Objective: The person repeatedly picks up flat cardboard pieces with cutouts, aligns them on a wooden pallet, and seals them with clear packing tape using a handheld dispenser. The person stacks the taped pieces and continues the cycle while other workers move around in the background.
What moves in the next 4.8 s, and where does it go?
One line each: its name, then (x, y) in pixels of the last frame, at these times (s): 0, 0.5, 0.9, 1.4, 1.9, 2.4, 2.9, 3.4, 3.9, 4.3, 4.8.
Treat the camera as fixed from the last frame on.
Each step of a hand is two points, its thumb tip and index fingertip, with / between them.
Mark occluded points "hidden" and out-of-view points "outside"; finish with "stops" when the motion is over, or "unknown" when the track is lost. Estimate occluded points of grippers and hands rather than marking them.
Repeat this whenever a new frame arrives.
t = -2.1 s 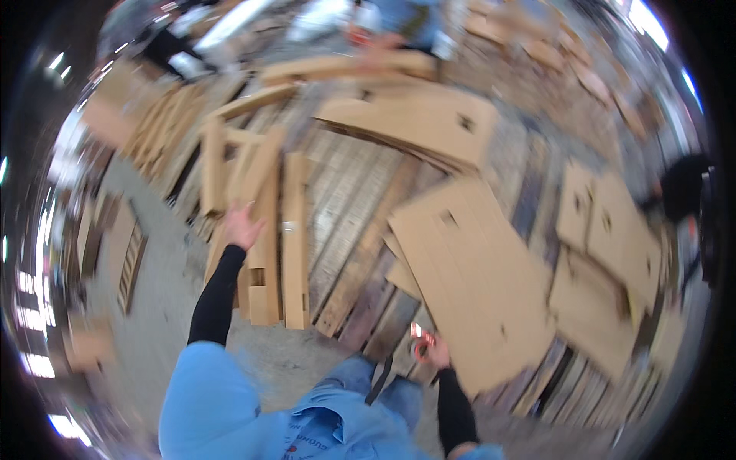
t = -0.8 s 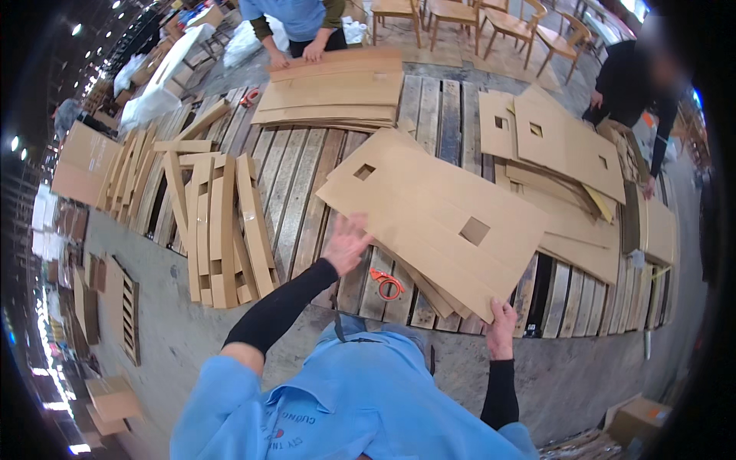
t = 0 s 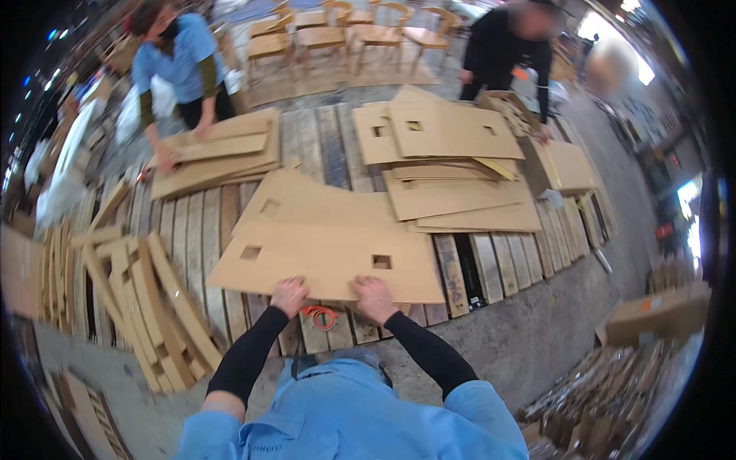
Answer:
orange tape dispenser: (321, 316) (321, 316) (321, 316) (321, 316) (321, 316) (321, 316) (321, 316) (321, 316) (321, 316) (324, 323) (343, 304)
left hand: (302, 296)/(303, 293) (300, 299)/(298, 291) (309, 298)/(307, 284) (310, 298)/(309, 285) (309, 286)/(305, 281) (310, 282)/(307, 271) (314, 277)/(313, 273) (317, 278)/(315, 276) (315, 273)/(315, 262) (308, 264)/(302, 255) (313, 262)/(308, 255)
right hand: (361, 301)/(356, 287) (356, 297)/(360, 289) (361, 293)/(366, 287) (344, 257)/(343, 227) (334, 247)/(333, 229) (333, 240)/(333, 239) (337, 239)/(335, 235) (334, 270)/(326, 246) (341, 271)/(326, 258) (332, 328)/(329, 311) (349, 305)/(347, 294)

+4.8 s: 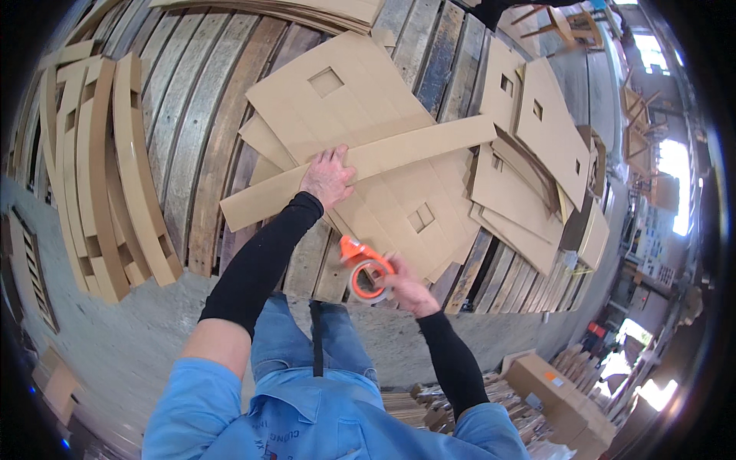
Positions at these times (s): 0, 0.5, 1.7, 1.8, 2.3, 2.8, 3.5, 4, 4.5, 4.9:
orange tape dispenser: (367, 271) (381, 161) (363, 162) (360, 159) (384, 221) (367, 192) (347, 282) (332, 259) (336, 266) (336, 266)
cardboard piece with cutouts: (359, 163) (359, 168) (354, 171) (350, 168) (350, 166) (344, 166) (305, 179) (93, 155) (103, 167) (103, 167)
cardboard piece with cutouts: (374, 144) (374, 144) (374, 144) (374, 144) (374, 144) (374, 144) (374, 144) (374, 144) (395, 174) (380, 179)
left hand: (348, 189)/(345, 175) (351, 189)/(349, 174) (349, 187)/(340, 166) (348, 192)/(339, 173) (347, 187)/(339, 168) (369, 178)/(363, 157) (315, 198)/(308, 172) (125, 174)/(105, 161) (269, 256)/(250, 234) (323, 172)/(298, 163)
right hand: (376, 278)/(375, 259) (387, 173)/(381, 152) (366, 184)/(360, 159) (366, 184)/(360, 159) (388, 241)/(384, 218) (369, 209)/(366, 195) (359, 288)/(357, 266) (341, 262)/(339, 244) (401, 273)/(412, 273) (405, 265)/(408, 263)

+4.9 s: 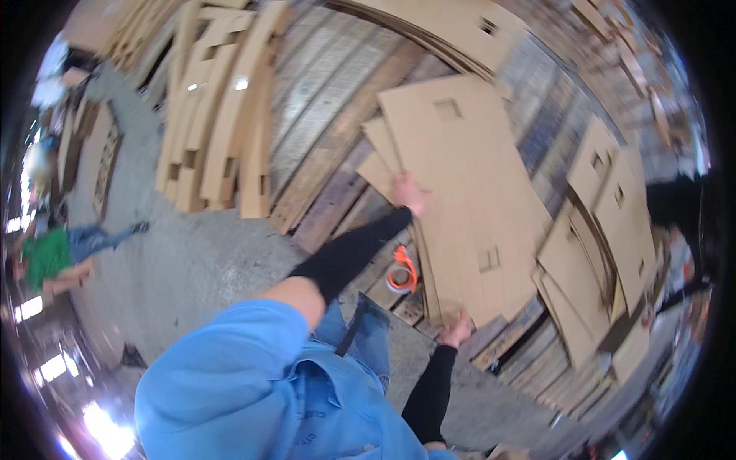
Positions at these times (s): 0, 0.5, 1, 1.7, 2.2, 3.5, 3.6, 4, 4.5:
cardboard piece with cutouts: (469, 195) (463, 208) (435, 192) (423, 204) (421, 188) (408, 203) (407, 203) (418, 189) (436, 207)
left hand: (419, 189)/(400, 174) (437, 212)/(425, 187) (395, 206)/(400, 201) (391, 211)/(391, 208) (400, 210)/(399, 206) (391, 228)/(393, 224) (390, 224)/(389, 221) (409, 208)/(410, 205) (404, 211)/(412, 201)
right hand: (456, 302)/(458, 303) (479, 351)/(483, 336) (490, 284)/(516, 260) (452, 216)/(459, 202) (465, 205)/(475, 195) (423, 240)/(446, 211) (423, 241)/(444, 211) (447, 218)/(463, 195) (437, 237)/(438, 207)

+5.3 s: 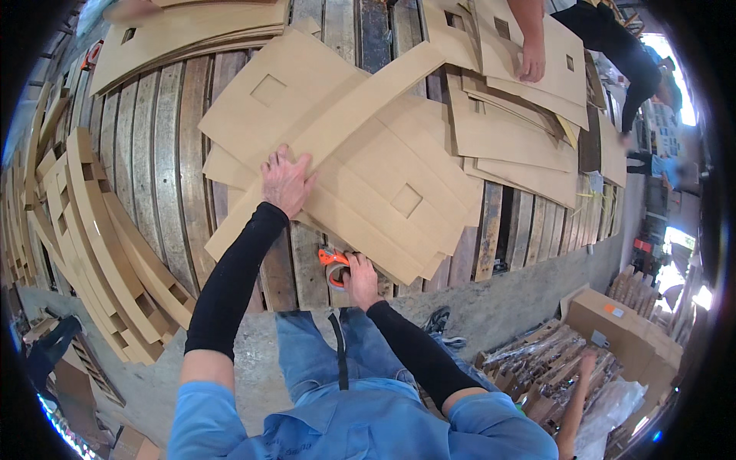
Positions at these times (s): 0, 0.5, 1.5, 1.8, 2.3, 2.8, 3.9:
orange tape dispenser: (336, 269) (382, 243) (362, 184) (334, 176) (326, 163) (349, 193) (378, 298)
cardboard piece with cutouts: (322, 140) (324, 168) (324, 170) (329, 166) (315, 168) (318, 167) (152, 243)
left hand: (315, 175)/(304, 159) (320, 198)/(315, 181) (329, 179)/(334, 158) (320, 185)/(316, 152) (320, 181)/(304, 155) (329, 179)/(314, 159) (166, 254)/(141, 247)
right hand: (343, 272)/(348, 254) (394, 256)/(389, 228) (379, 212)/(358, 187) (358, 202)/(336, 181) (341, 188)/(323, 168) (361, 220)/(347, 199) (390, 302)/(384, 278)

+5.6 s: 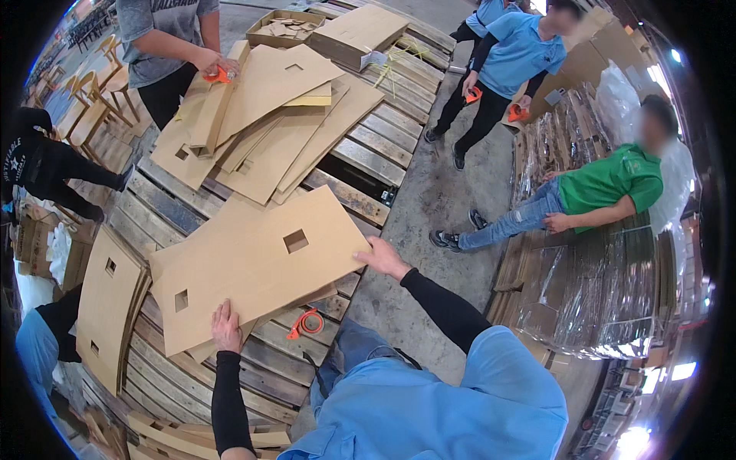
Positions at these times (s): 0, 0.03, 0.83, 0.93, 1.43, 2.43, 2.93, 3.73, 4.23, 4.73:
cardboard piece with cutouts: (255, 267) (254, 266) (270, 274) (266, 271) (272, 271) (272, 277) (272, 276) (278, 309) (351, 282) (383, 283)
left hand: (234, 324)/(235, 318) (236, 321)/(237, 315) (266, 317)/(260, 306) (266, 320)/(261, 307) (265, 322)/(256, 310) (257, 310)/(255, 310) (251, 312)/(249, 305) (275, 379)/(259, 360) (327, 356)/(319, 341) (335, 342)/(333, 332)
right hand: (353, 257)/(355, 250) (351, 258)/(356, 239) (308, 281)/(306, 272) (305, 278)/(303, 269) (274, 269)/(252, 245) (264, 275)/(259, 268) (272, 287)/(252, 279) (313, 268)/(336, 225) (343, 294)/(356, 258) (378, 288)/(389, 255)

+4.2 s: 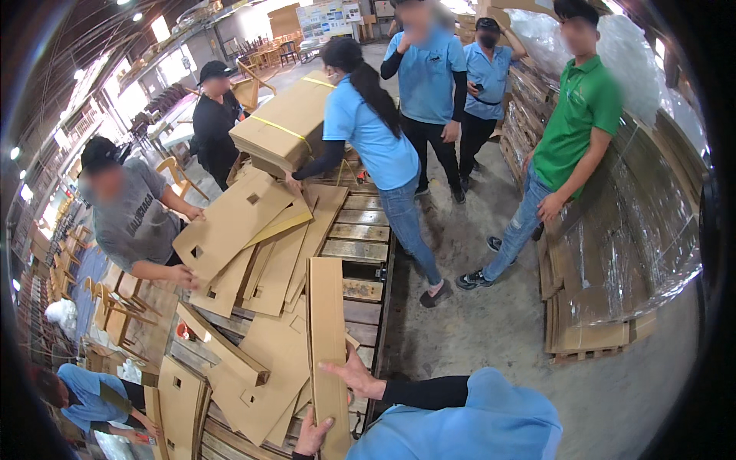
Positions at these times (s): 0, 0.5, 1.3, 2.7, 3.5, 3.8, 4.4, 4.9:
orange tape dispenser: (350, 397) (350, 397) (350, 397) (343, 411) (296, 353) (291, 357) (320, 363) (290, 366)
cardboard piece with cutouts: (328, 356) (351, 350) (327, 355) (283, 366) (303, 366) (302, 370) (302, 368) (296, 371)
left hand: (329, 417)/(328, 408) (334, 405)/(337, 400) (313, 407)/(313, 393) (292, 407)/(277, 403) (310, 377)/(300, 373) (310, 377)/(302, 372) (310, 372)/(301, 362) (303, 378)/(287, 366)
right hand: (318, 366)/(337, 338) (342, 355)/(356, 327) (317, 368)/(331, 335) (342, 408)/(342, 404) (302, 361)/(290, 349) (297, 364)/(286, 357) (329, 371)/(315, 366) (302, 372)/(290, 367)

